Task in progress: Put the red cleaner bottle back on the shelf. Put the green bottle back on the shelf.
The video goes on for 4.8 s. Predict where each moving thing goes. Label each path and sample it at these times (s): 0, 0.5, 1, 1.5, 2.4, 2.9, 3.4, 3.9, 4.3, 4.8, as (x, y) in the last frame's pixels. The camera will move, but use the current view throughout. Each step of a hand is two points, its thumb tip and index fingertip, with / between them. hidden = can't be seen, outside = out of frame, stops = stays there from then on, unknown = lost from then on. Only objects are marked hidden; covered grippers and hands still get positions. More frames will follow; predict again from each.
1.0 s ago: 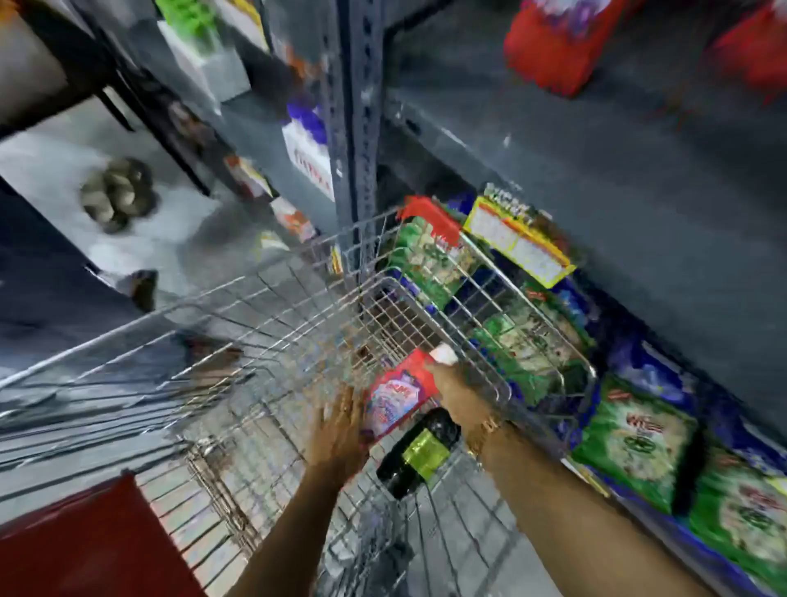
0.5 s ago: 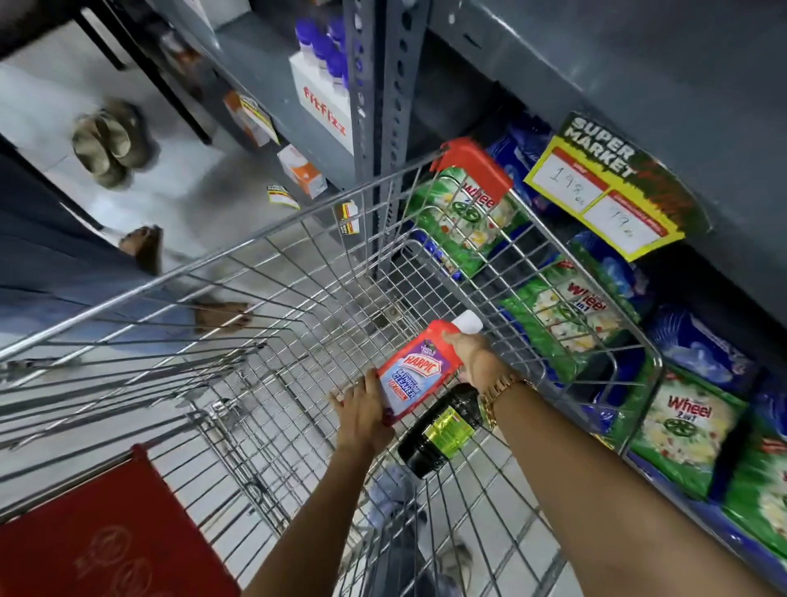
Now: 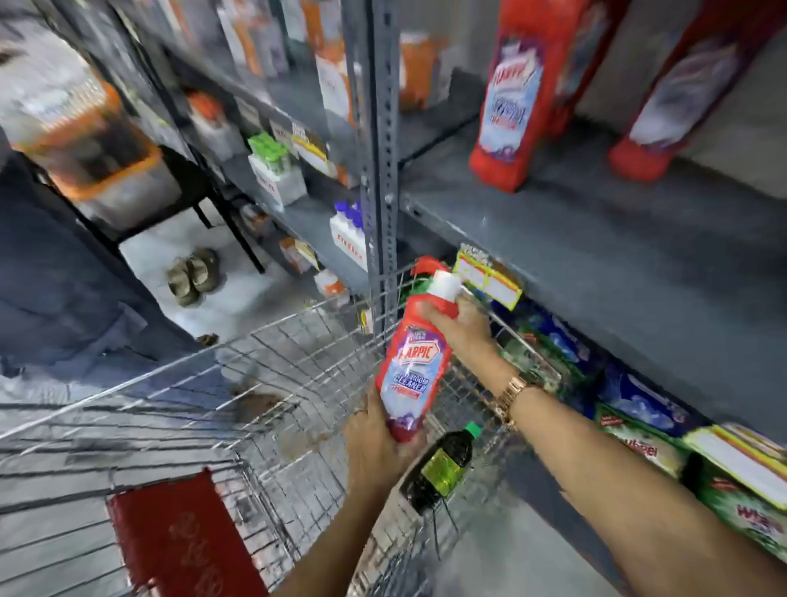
red Harpic cleaner bottle: (414, 363) (590, 307) (695, 247) (616, 172) (623, 147) (626, 139) stops
dark green Sunny bottle: (440, 469) (440, 469) (440, 469) (440, 469) (440, 469) (440, 469) (440, 460) (435, 461) (417, 424) (539, 433)
left hand: (425, 428)/(379, 382) (630, 445)/(507, 349) (705, 372)/(610, 280) (628, 260)/(574, 206) (546, 263)/(519, 240) (427, 418)/(419, 398) (424, 490)/(412, 473) (429, 499)/(422, 486) (409, 464)/(426, 461) (502, 482)/(530, 462)
right hand: (412, 299)/(428, 309) (669, 201)/(673, 212) outside (675, 113)/(703, 73) (668, 147)/(712, 109) (473, 349)/(464, 357) (463, 408)/(469, 412) (452, 418)/(457, 423) (422, 381)/(427, 383) (577, 354)/(518, 341)

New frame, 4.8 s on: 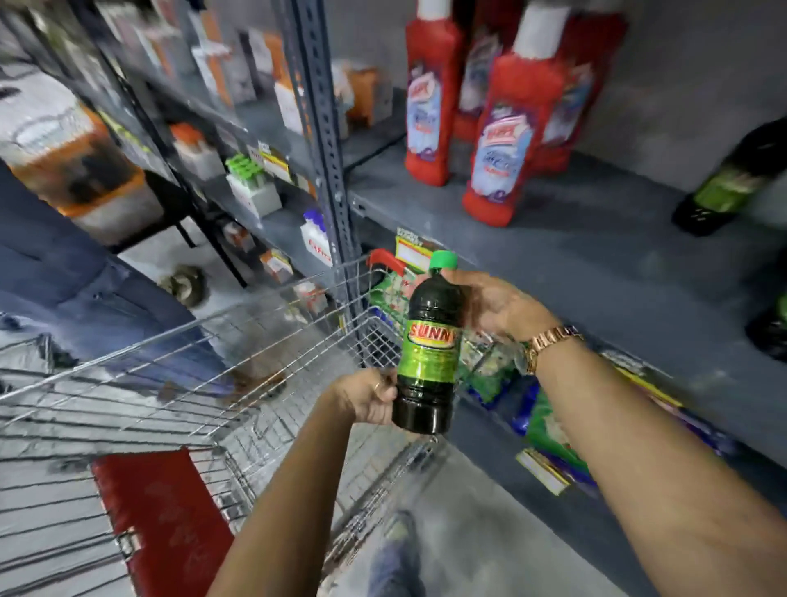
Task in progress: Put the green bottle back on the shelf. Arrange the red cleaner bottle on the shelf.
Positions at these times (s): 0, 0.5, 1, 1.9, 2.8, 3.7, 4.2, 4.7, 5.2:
dark green Sunny bottle: (430, 348) (697, 426) outside (755, 225) (758, 230) (705, 191) stops
dark green Sunny bottle: (772, 322) (772, 322) (772, 322) outside outside outside stops
left hand: (413, 399)/(445, 392) (569, 435)/(597, 408) (683, 310)/(671, 264) (687, 291)/(672, 251) (695, 301)/(668, 252) (437, 192)/(421, 187) (449, 178)/(410, 159) stops
right hand: (447, 281)/(420, 285) (614, 261)/(607, 263) (768, 187)/(775, 164) (775, 323)/outside (764, 319)/outside (507, 227)/(524, 218) (475, 209)/(496, 205) (486, 208)/(500, 204) (489, 210)/(503, 201)

